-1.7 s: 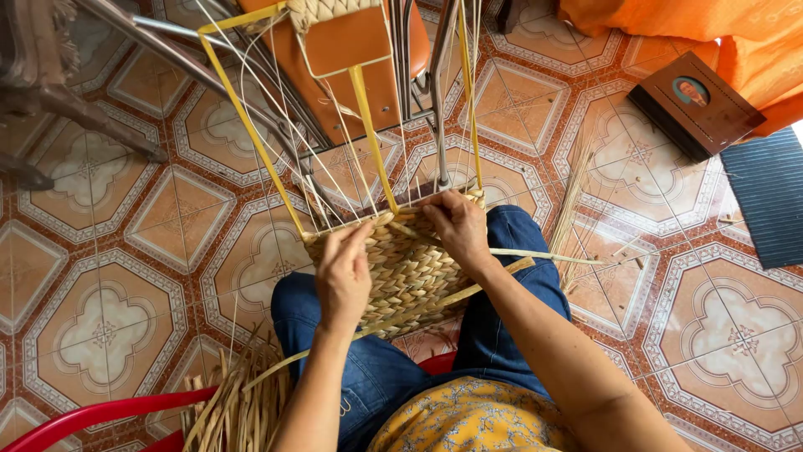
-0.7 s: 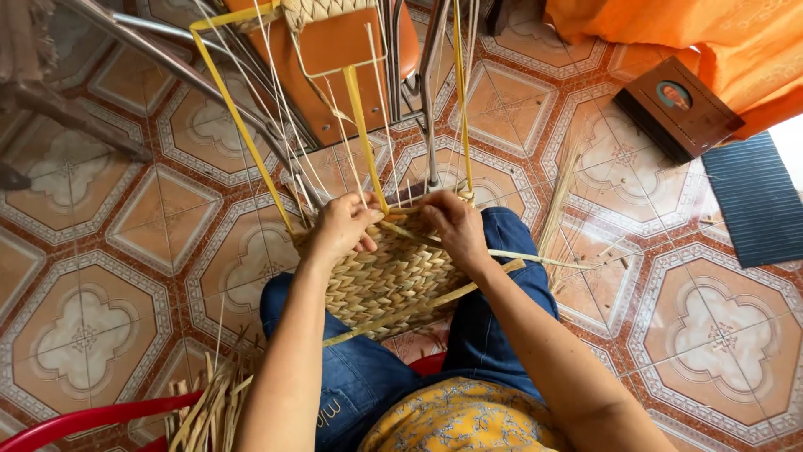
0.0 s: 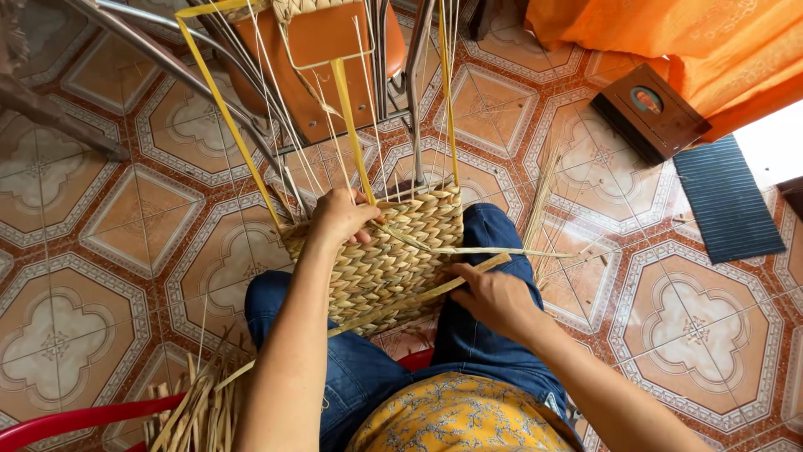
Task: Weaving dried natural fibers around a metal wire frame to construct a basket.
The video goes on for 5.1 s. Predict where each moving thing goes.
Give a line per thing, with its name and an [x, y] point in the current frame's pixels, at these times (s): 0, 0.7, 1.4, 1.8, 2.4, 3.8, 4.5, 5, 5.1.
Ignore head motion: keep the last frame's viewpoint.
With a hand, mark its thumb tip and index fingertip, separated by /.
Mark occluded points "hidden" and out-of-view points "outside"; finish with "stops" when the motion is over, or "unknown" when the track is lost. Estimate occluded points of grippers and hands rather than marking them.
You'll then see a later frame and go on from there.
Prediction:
flat golden dried fiber strip: [401, 304] [433, 271] [468, 234] [470, 229] [469, 230] [470, 259] [478, 259] [481, 259] [499, 259]
greenish-tan dried fiber strip: [477, 250] [481, 249] [484, 255] [485, 253] [479, 250] [476, 269] [489, 272] [494, 270] [509, 272]
left hand: [374, 212]/[367, 212] [367, 207]/[369, 207] [377, 215]/[372, 211] [370, 208]/[370, 208] [370, 207]/[369, 204] [371, 207]/[369, 198] [371, 207]/[372, 204] [372, 210]/[371, 202] [370, 213]/[368, 192]

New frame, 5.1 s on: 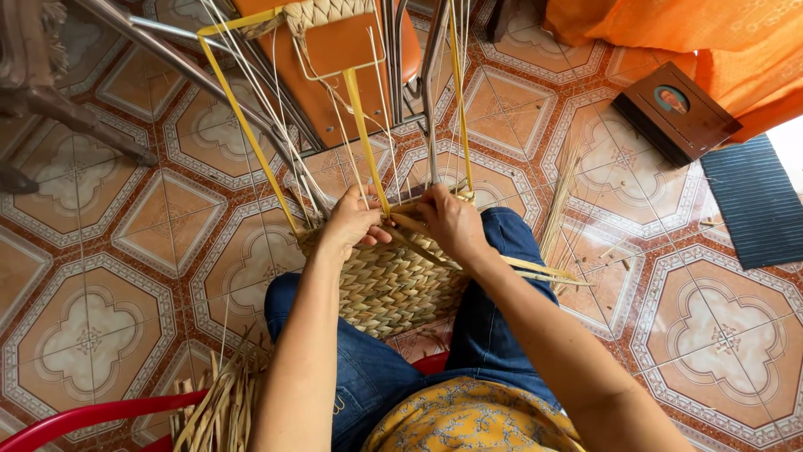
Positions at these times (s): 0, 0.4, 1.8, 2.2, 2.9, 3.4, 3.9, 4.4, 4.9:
flat golden dried fiber strip: [504, 260] [498, 255] [475, 226] [508, 233] [491, 243] [460, 240] [449, 239] [510, 202] [480, 111]
greenish-tan dried fiber strip: [517, 274] [511, 271] [506, 248] [505, 181] [457, 108] [509, 180] [525, 203] [518, 235] [511, 266]
left hand: [378, 215]/[376, 194] [379, 211]/[381, 197] [363, 223]/[359, 203] [396, 212]/[386, 209] [393, 216]/[387, 205] [402, 214]/[402, 198] [392, 204]/[393, 203] [397, 206]/[403, 202] [402, 207]/[400, 204]
right hand: [420, 206]/[429, 201] [426, 210]/[433, 205] [418, 244]/[425, 237] [417, 210]/[411, 200] [421, 224]/[420, 221] [433, 210]/[436, 189] [433, 208]/[449, 197] [416, 204]/[423, 196] [413, 215]/[414, 209]

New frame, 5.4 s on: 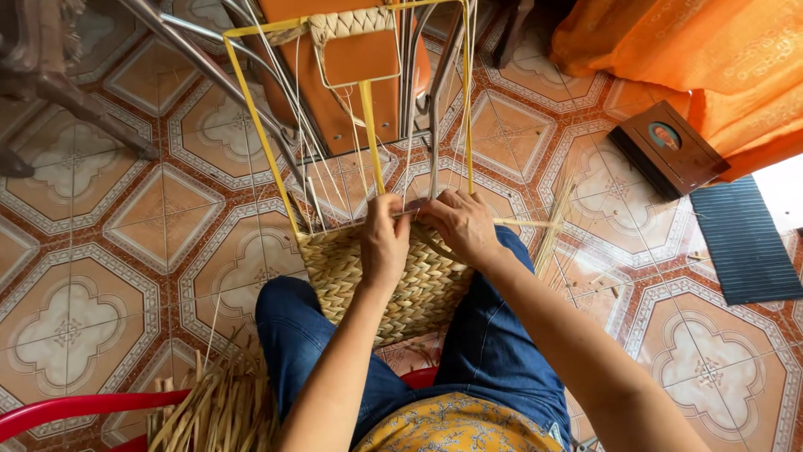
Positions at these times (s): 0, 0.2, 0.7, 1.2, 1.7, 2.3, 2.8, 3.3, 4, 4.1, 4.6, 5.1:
flat golden dried fiber strip: [508, 222] [516, 246] [523, 281] [510, 273] [517, 275] [472, 243] [472, 243] [472, 243] [530, 271] [510, 259] [543, 265] [538, 261]
greenish-tan dried fiber strip: [439, 247] [451, 254] [483, 273] [518, 293] [521, 293] [475, 272] [475, 272] [458, 259] [440, 245] [433, 240] [533, 154] [517, 165]
thin pale reed stick: [212, 329] [212, 329] [212, 329] [212, 331] [185, 318] [192, 182] [398, 263] [477, 294] [376, 113] [388, 132] [360, 118] [331, 104]
left hand: [404, 213]/[396, 204] [416, 224]/[409, 214] [417, 225]/[410, 218] [192, 349]/[192, 340] [185, 312]/[191, 312] [127, 121]/[146, 127] [379, 177]/[378, 171] [413, 242]/[417, 230] [415, 210]/[404, 199] [417, 206]/[407, 202] [423, 214]/[419, 215] [417, 217]/[422, 210]
right hand: [424, 220]/[426, 210] [422, 219]/[428, 211] [434, 221]/[428, 215] [442, 231]/[433, 216] [445, 238]/[435, 221] [382, 290]/[375, 247] [486, 205]/[486, 202] [434, 158]/[433, 160] [442, 228]/[450, 225] [439, 254]/[447, 246] [445, 200]/[446, 188] [438, 203]/[438, 197]

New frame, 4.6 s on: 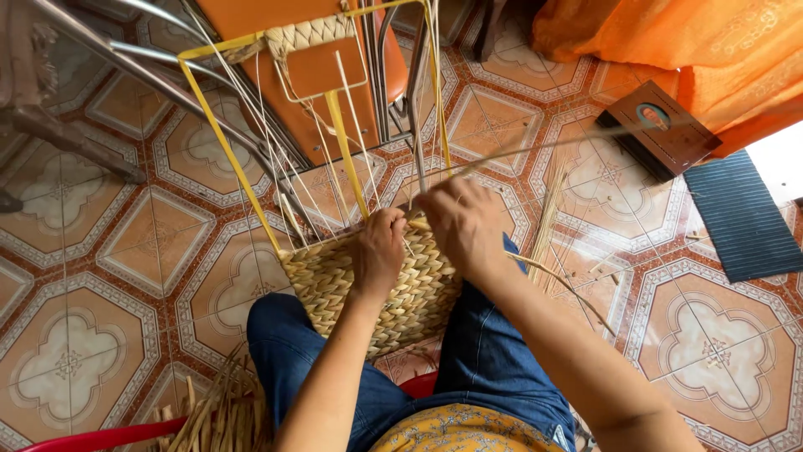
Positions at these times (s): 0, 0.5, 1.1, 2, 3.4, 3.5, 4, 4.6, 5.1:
flat golden dried fiber strip: [527, 261] [520, 259] [456, 240] [465, 246] [477, 181] [495, 181] [441, 208] [454, 215] hidden
greenish-tan dried fiber strip: [502, 153] [489, 164] [477, 174] [439, 217] [442, 237] [461, 247] [468, 243] [551, 231] [496, 172]
thin pale reed stick: [331, 126] [299, 113] [274, 116] [232, 121] hidden hidden [325, 132] [365, 149] [396, 163]
left hand: [404, 218]/[399, 219] [397, 221]/[401, 213] [410, 217]/[410, 208] [399, 217]/[397, 210] [417, 206]/[414, 209] [419, 209]/[416, 210] [404, 201]/[405, 198] [427, 212]/[424, 209] [426, 211]/[425, 206]
right hand: [420, 204]/[420, 192] [416, 207]/[415, 200] [439, 214]/[438, 197] [459, 213]/[473, 211] [438, 220]/[433, 213] [446, 210]/[445, 193] [460, 204]/[471, 203] [459, 236]/[462, 231] [435, 219]/[439, 195]

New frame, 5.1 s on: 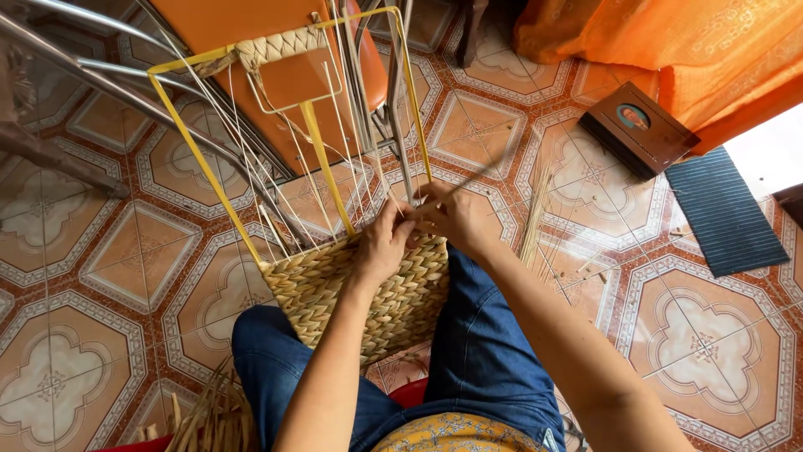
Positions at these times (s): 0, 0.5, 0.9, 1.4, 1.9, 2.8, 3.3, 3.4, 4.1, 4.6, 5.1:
greenish-tan dried fiber strip: [477, 176] [446, 236] [438, 231] [526, 279] [445, 236] [480, 222] [487, 232] [488, 237] [459, 233] [476, 243] [491, 245]
thin pale reed stick: [376, 169] [368, 163] [360, 158] [362, 127] [426, 78] stops
left hand: [411, 216]/[410, 211] [422, 214]/[420, 208] [375, 227]/[376, 219] [392, 213]/[386, 214] [419, 220]/[409, 210] [421, 221]/[417, 217] [419, 229]/[416, 225] [419, 230]/[416, 227] [419, 230]/[417, 227] stops
right hand: [420, 223]/[423, 200] [439, 215]/[443, 196] [441, 213]/[448, 212] [441, 210]/[442, 212] [444, 213]/[442, 212] [512, 212]/[510, 199] [502, 225]/[499, 214] [503, 227]/[499, 216] [470, 214]/[465, 205] [489, 221]/[487, 211] [452, 205]/[440, 193]

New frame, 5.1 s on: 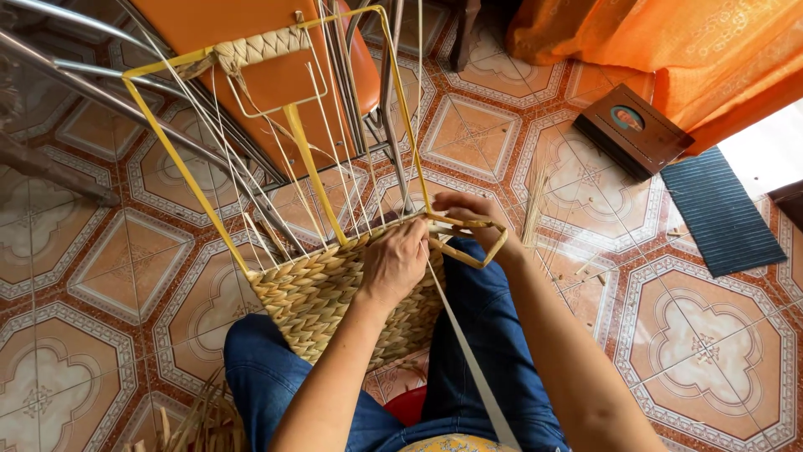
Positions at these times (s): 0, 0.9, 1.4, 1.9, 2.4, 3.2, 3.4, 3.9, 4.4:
greenish-tan dried fiber strip: [492, 251] [443, 219] [431, 226] [469, 173] [455, 182] [493, 195] [532, 190] [539, 175] [539, 175]
left hand: [422, 235]/[421, 234] [432, 239]/[422, 228] [432, 243]/[423, 228] [415, 227]/[405, 203] [440, 205]/[429, 195] [408, 200]/[412, 191] [405, 186]/[405, 191] [429, 222]/[419, 222] [411, 237]/[420, 225]
right hand: [451, 210]/[439, 198] [436, 193]/[427, 209] [432, 189]/[436, 177] [494, 153]/[507, 141] [490, 148]/[505, 115] [428, 204]/[423, 193] [431, 213]/[418, 201] [432, 212]/[425, 194] [432, 210]/[428, 191]

